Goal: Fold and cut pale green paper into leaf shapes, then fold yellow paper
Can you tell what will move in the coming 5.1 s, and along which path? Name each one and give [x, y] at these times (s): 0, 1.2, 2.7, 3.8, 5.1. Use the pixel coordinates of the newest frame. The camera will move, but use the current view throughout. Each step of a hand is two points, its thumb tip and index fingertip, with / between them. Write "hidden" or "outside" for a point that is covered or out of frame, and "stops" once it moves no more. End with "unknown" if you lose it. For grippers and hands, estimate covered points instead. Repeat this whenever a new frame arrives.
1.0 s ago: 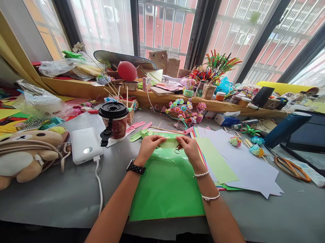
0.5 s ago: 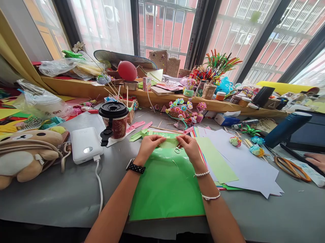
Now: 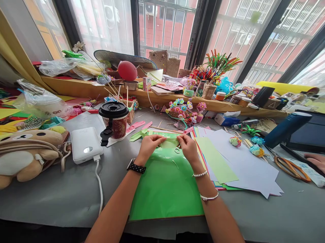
right hand: [178, 137]/[177, 141] [174, 140]/[174, 143] [176, 137]/[175, 134] [172, 142]/[174, 145] [174, 141]/[172, 138]

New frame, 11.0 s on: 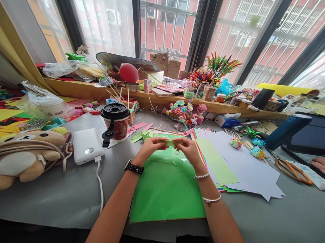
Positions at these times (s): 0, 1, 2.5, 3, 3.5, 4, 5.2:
small folded pale green paper leaf: [170, 143] [170, 143] [166, 141] [164, 142] [165, 141] [164, 140] [166, 138]
left hand: [169, 144]/[170, 140] [168, 142]/[167, 140] [165, 137]/[163, 139] [161, 134]/[160, 133] stops
right hand: [174, 143]/[172, 141] [173, 143]/[174, 143] [168, 146]/[168, 147] [168, 146]/[168, 149] [168, 146]/[169, 149] [169, 146]/[169, 149] [172, 144]/[172, 147]

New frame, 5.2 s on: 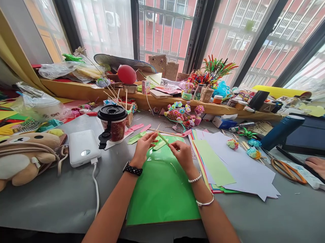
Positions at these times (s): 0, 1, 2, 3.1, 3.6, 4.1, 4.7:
small folded pale green paper leaf: [164, 139] [166, 140] [162, 149] [165, 153] [163, 153] [165, 151] [165, 154]
left hand: [159, 135]/[158, 135] [164, 138]/[166, 138] [166, 140]/[169, 143] [170, 146]/[170, 150] [171, 147]/[169, 150] [172, 147]/[172, 146] [172, 146]/[172, 148]
right hand: [170, 145]/[169, 148] [170, 143]/[169, 145] [172, 143]/[170, 143] [172, 148]/[171, 145] [172, 146]/[170, 144] [173, 143]/[171, 142] [176, 140]/[174, 144]

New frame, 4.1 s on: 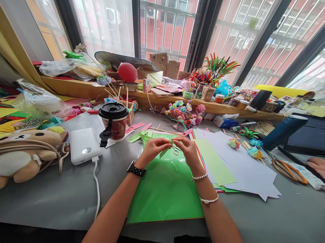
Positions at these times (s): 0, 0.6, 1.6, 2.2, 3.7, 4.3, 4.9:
small folded pale green paper leaf: [166, 150] [166, 153] [165, 151] [168, 148] [170, 142] [186, 125] [166, 141]
left hand: [173, 146]/[172, 145] [173, 145]/[173, 147] [173, 145]/[172, 147] [173, 147]/[173, 147] [163, 141]/[164, 140] [141, 128]/[141, 125] [157, 143]/[150, 131]
right hand: [174, 142]/[172, 141] [177, 139]/[175, 143] [175, 140]/[174, 144] [177, 138]/[176, 143] [174, 142]/[175, 143] [194, 133]/[193, 133] [170, 148]/[168, 146]

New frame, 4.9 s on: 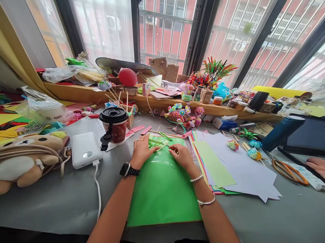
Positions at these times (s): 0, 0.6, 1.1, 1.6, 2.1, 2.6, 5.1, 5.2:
small folded pale green paper leaf: [166, 144] [161, 152] [161, 150] [165, 145] [164, 142] [166, 140] stops
pale green paper sheet: [214, 165] [214, 165] [214, 165] [214, 165] [214, 165] [215, 165] [47, 122] [47, 122]
left hand: [156, 146]/[149, 135] [148, 135]/[145, 130] [148, 142]/[147, 141] [149, 146]/[149, 144] stops
right hand: [170, 150]/[167, 149] [167, 153]/[166, 147] [167, 154]/[167, 152] [171, 148]/[170, 149] [169, 148]/[166, 145] [185, 143]/[186, 135] [186, 140]/[184, 138] [195, 137]/[193, 136]

